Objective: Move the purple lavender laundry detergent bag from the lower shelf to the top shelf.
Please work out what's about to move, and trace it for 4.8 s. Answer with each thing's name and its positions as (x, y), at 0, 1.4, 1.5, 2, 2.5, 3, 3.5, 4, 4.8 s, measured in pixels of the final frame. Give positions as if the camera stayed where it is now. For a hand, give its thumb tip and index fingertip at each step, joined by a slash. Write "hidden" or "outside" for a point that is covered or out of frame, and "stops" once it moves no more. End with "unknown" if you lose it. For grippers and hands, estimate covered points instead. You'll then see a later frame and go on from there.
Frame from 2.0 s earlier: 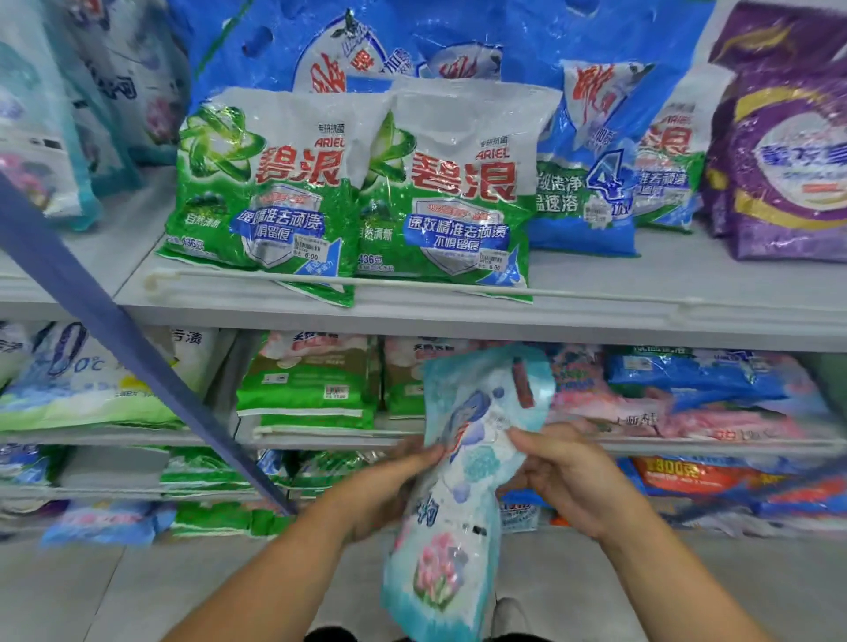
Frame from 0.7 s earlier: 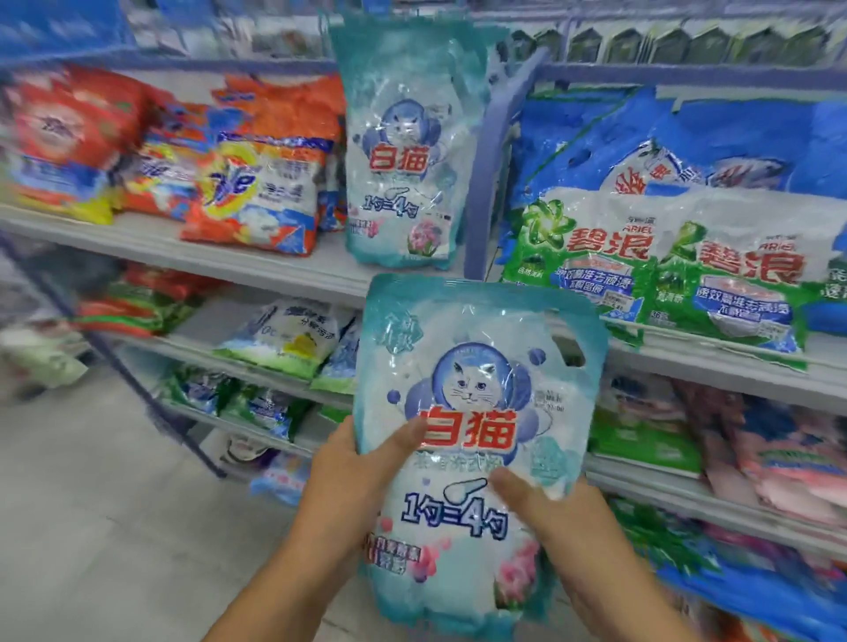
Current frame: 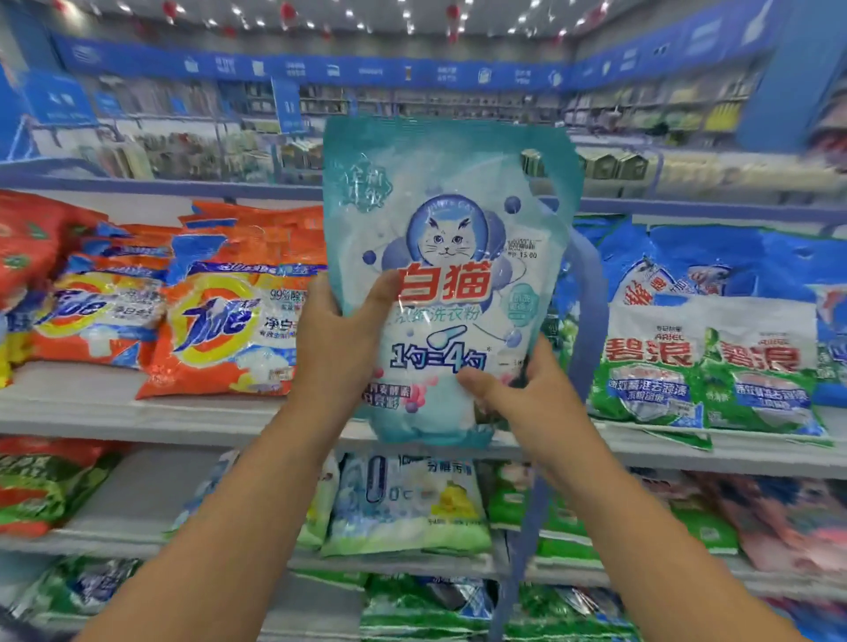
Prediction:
teal White Cat detergent pouch: (446, 285) (436, 323) stops
green and white soap powder bag: (549, 496) (549, 496) (549, 496) (549, 496) (547, 493) (595, 506) (587, 512) (599, 512) (592, 511)
left hand: (401, 272)/(370, 270) (457, 474)/(422, 405) (486, 523)/(452, 454) (662, 628)/(620, 559) (602, 556)/(561, 518) (588, 503)/(561, 487) (592, 508)/(557, 485) (591, 517)/(563, 488) (706, 375)/(659, 356)
right hand: (459, 375)/(489, 329) (493, 537)/(495, 483) (542, 590)/(539, 527) (671, 600)/(665, 554) (578, 481)/(582, 500) (612, 490)/(618, 494) (595, 473)/(584, 461) (635, 521)/(626, 494) outside/(830, 354)

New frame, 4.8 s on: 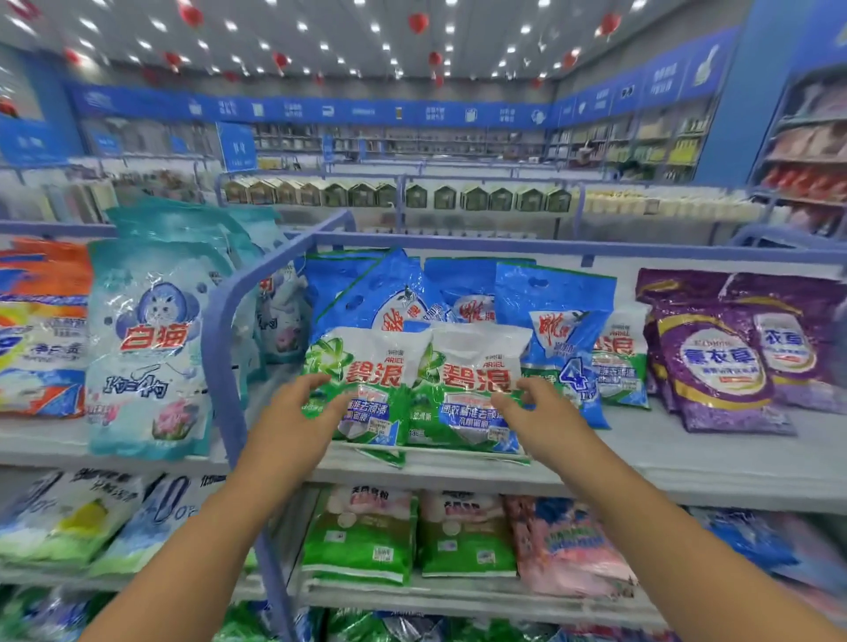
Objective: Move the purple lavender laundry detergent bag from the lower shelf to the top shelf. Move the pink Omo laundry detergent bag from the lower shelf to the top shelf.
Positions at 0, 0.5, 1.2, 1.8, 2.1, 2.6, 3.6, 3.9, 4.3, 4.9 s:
green and white Ariel bag: (364, 388) (370, 402) (553, 379) (664, 413) (666, 417) (681, 413) (681, 413) (681, 413) (681, 413) (670, 417)
green and white Ariel bag: (470, 390) (478, 402) (663, 370) (664, 341) (664, 342) (671, 346) (671, 346) (671, 346) (671, 346) (647, 348)
blue Diao detergent bag: (384, 302) (384, 302) (384, 302) (384, 302) (384, 302) (409, 340) (356, 337) (355, 339) (353, 336) (381, 338)
blue Diao detergent bag: (559, 338) (559, 338) (559, 338) (559, 338) (559, 338) (548, 346) (470, 358) (464, 350) stops
left hand: (349, 394)/(333, 376) (349, 364)/(342, 377) (527, 337)/(521, 337) (643, 373)/(624, 372) (589, 371)/(577, 364) (420, 350)/(372, 369) (329, 323)/(292, 299) (410, 376)/(393, 332) (439, 377)/(434, 342) (635, 379)/(626, 384)
right hand: (493, 389)/(512, 375) (493, 378)/(503, 376) (712, 342)/(697, 341) (700, 364)/(708, 354) (707, 359)/(737, 342) (558, 332)/(574, 330) (486, 339)/(525, 318) (432, 372)/(444, 337) (436, 367)/(448, 337) (739, 383)/(744, 390)

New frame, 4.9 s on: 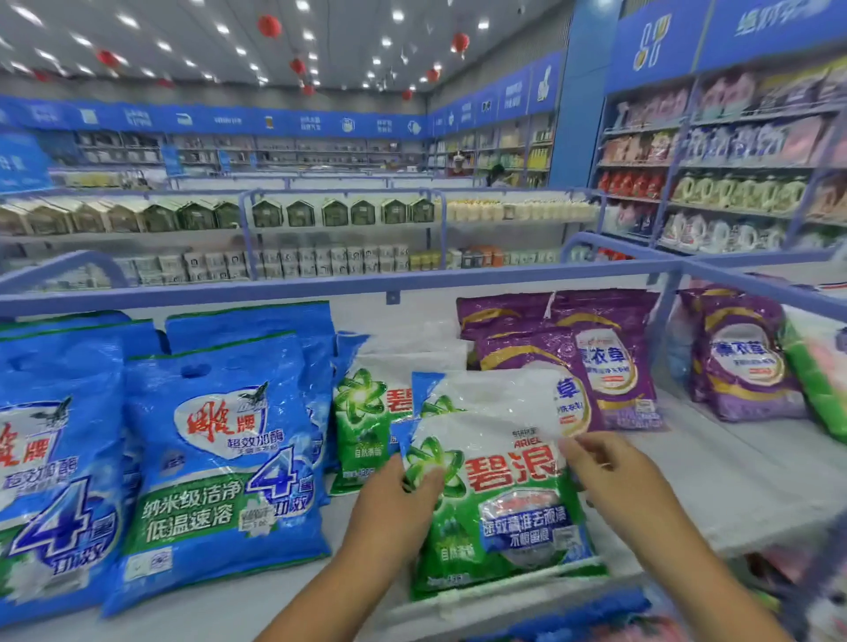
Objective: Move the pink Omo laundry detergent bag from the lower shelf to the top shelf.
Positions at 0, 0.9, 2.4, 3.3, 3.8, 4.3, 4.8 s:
green and white Ariel bag: (496, 490) (404, 476) stops
green and white Ariel bag: (476, 392) (400, 381) (407, 379) stops
blue Diao detergent bag: (529, 622) (529, 622) (529, 622) (561, 607) (557, 629) outside outside
blue Diao detergent bag: hidden hidden (656, 636) (609, 581) (622, 598) (640, 626) outside
left hand: (443, 458)/(436, 464) (364, 416)/(316, 411) outside (523, 585)/(489, 613) (572, 609)/(500, 614) outside outside
right hand: (558, 442)/(563, 449) (445, 419)/(449, 417) outside (608, 582)/(620, 569) (613, 615)/(619, 611) (626, 626)/(625, 637) outside

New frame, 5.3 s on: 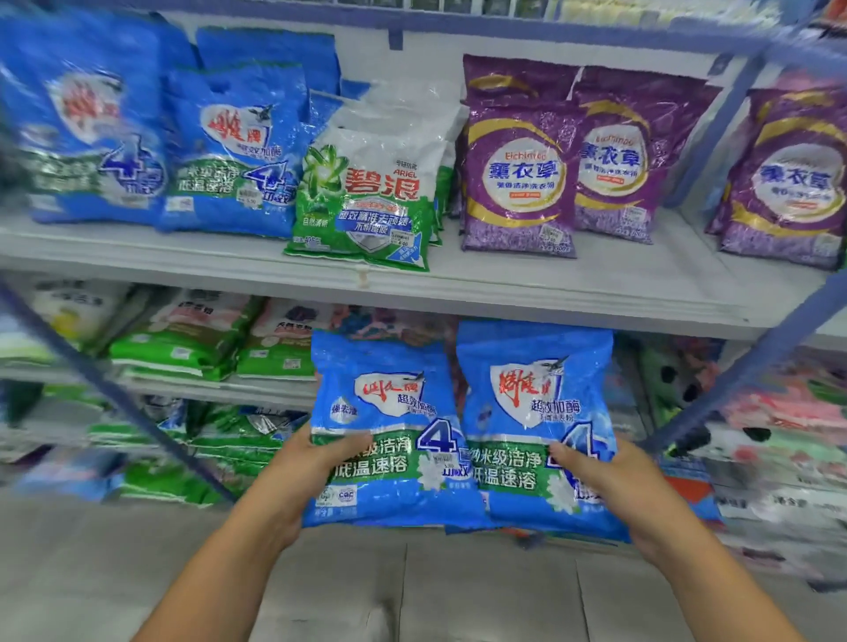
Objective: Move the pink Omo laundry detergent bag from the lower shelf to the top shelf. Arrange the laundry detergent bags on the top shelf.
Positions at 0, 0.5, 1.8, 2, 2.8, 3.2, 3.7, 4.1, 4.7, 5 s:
blue Diao detergent bag: (386, 430) (208, 427) (121, 177) (130, 179) (140, 159) (140, 159) (140, 159) hidden hidden hidden
blue Diao detergent bag: (540, 426) (399, 386) (235, 166) (219, 161) (236, 165) stops
pink and blue OMO bag: (592, 376) (592, 376) (592, 376) (592, 376) (592, 376) (592, 376) (592, 376) (592, 376) (555, 382) (546, 387)
left hand: (375, 443)/(369, 426) (156, 481)/(163, 441) (59, 168)/(7, 108) (115, 191)/(107, 136) (120, 309)/(157, 289) (215, 373)/(234, 326) (364, 411)/(368, 362) (443, 380)/(444, 347) (549, 386)/(536, 374) (560, 407)/(538, 385)
right hand: (550, 447)/(546, 437) (411, 428)/(409, 418) (207, 196)/(239, 108) (137, 190)/(175, 142) (180, 298)/(218, 250) (268, 375)/(314, 326) (442, 436)/(490, 403) (504, 405)/(542, 381) (593, 366)/(600, 374) (589, 370)/(594, 382)

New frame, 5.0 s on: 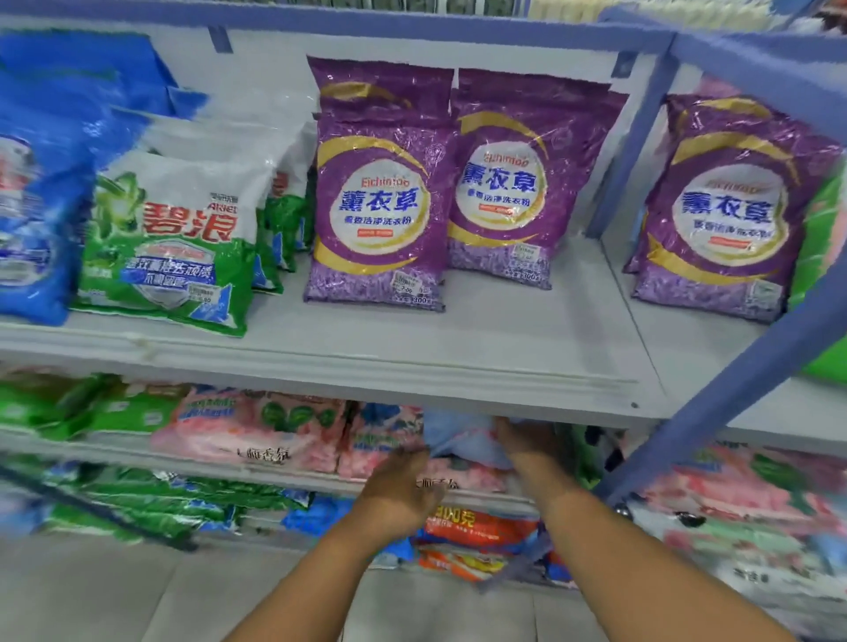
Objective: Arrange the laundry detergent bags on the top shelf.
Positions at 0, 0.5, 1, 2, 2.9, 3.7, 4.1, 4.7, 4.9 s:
pink and blue OMO bag: (466, 437) (476, 462) (430, 499) outside outside outside outside (766, 267) (762, 267)
white, pink and green soap powder bag: (823, 278) (823, 278) (823, 278) (823, 278) (823, 278) (823, 278) (823, 278) outside outside
left hand: (443, 484)/(430, 449) (401, 447)/(396, 481) (379, 513)/(392, 519) (382, 629)/(391, 597) outside outside outside (816, 314)/(769, 259) (822, 312)/(762, 261)
right hand: (495, 430)/(507, 441) (465, 465)/(494, 467) (424, 517)/(464, 506) outside/(466, 588) outside unknown

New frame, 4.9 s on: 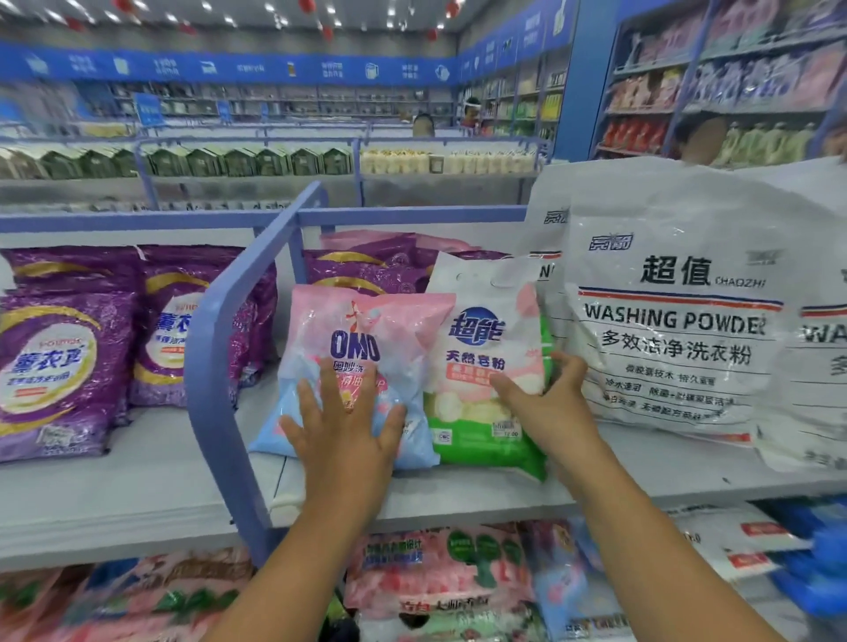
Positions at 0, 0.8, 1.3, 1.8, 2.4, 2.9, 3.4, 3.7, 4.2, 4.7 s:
white, pink and green soap powder bag: (483, 360) (531, 417) (292, 619) outside outside outside outside outside outside outside
left hand: (398, 405)/(372, 367) (511, 433)/(466, 405) outside unknown
right hand: (492, 375)/(544, 355) (589, 408)/(578, 403) (341, 579)/(331, 547) outside outside outside outside outside outside outside

